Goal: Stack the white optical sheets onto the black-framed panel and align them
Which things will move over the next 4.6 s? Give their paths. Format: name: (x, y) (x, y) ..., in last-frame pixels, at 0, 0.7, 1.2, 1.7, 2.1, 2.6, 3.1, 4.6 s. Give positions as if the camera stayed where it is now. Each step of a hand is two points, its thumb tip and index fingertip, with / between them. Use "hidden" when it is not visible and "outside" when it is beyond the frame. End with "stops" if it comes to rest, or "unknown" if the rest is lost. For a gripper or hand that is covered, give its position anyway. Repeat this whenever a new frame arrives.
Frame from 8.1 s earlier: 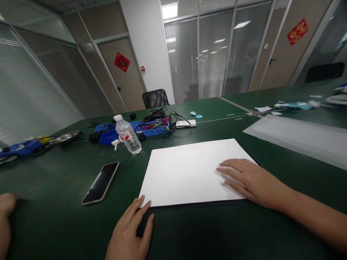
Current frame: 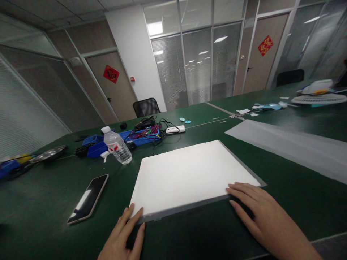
left hand: (140, 227)/(141, 210) (133, 224)/(132, 215) (137, 224)/(136, 213) (141, 228)/(143, 213) (140, 225)/(139, 211) stops
right hand: (234, 206)/(226, 191) (232, 208)/(222, 194) stops

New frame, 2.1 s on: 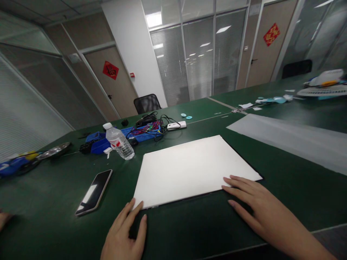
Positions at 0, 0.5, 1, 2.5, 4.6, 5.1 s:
left hand: (143, 216)/(142, 203) (143, 217)/(143, 205) (143, 217)/(143, 205) (143, 217)/(143, 205) (153, 224)/(147, 196) (150, 220)/(141, 193)

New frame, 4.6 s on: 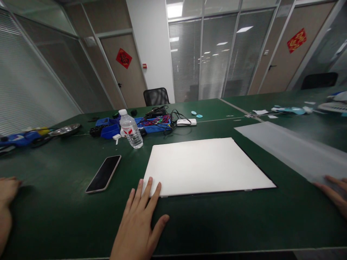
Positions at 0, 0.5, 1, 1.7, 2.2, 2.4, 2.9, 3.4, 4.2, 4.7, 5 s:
translucent optical film: hidden hidden (249, 160) (201, 180) (202, 170) (203, 169) (205, 169) (203, 166) stops
left hand: (163, 212)/(160, 184) (160, 208)/(154, 181) (157, 207)/(154, 186) (153, 203)/(146, 184) (149, 204)/(146, 195) (148, 204)/(148, 201) (153, 207)/(151, 203) (158, 211)/(158, 200) (158, 210)/(160, 197) (157, 208)/(153, 198) (157, 207)/(153, 193)

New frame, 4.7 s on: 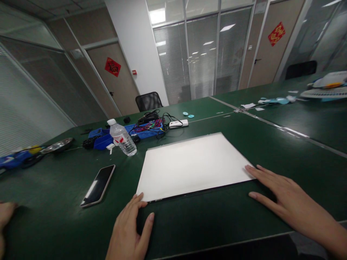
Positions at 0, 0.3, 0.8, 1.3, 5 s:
translucent optical film: (190, 165) (190, 165) (190, 165) (190, 165) (305, 136)
left hand: (149, 214)/(146, 204) (149, 212)/(146, 199) (147, 210)/(143, 196) (148, 214)/(145, 196) (140, 216)/(136, 203)

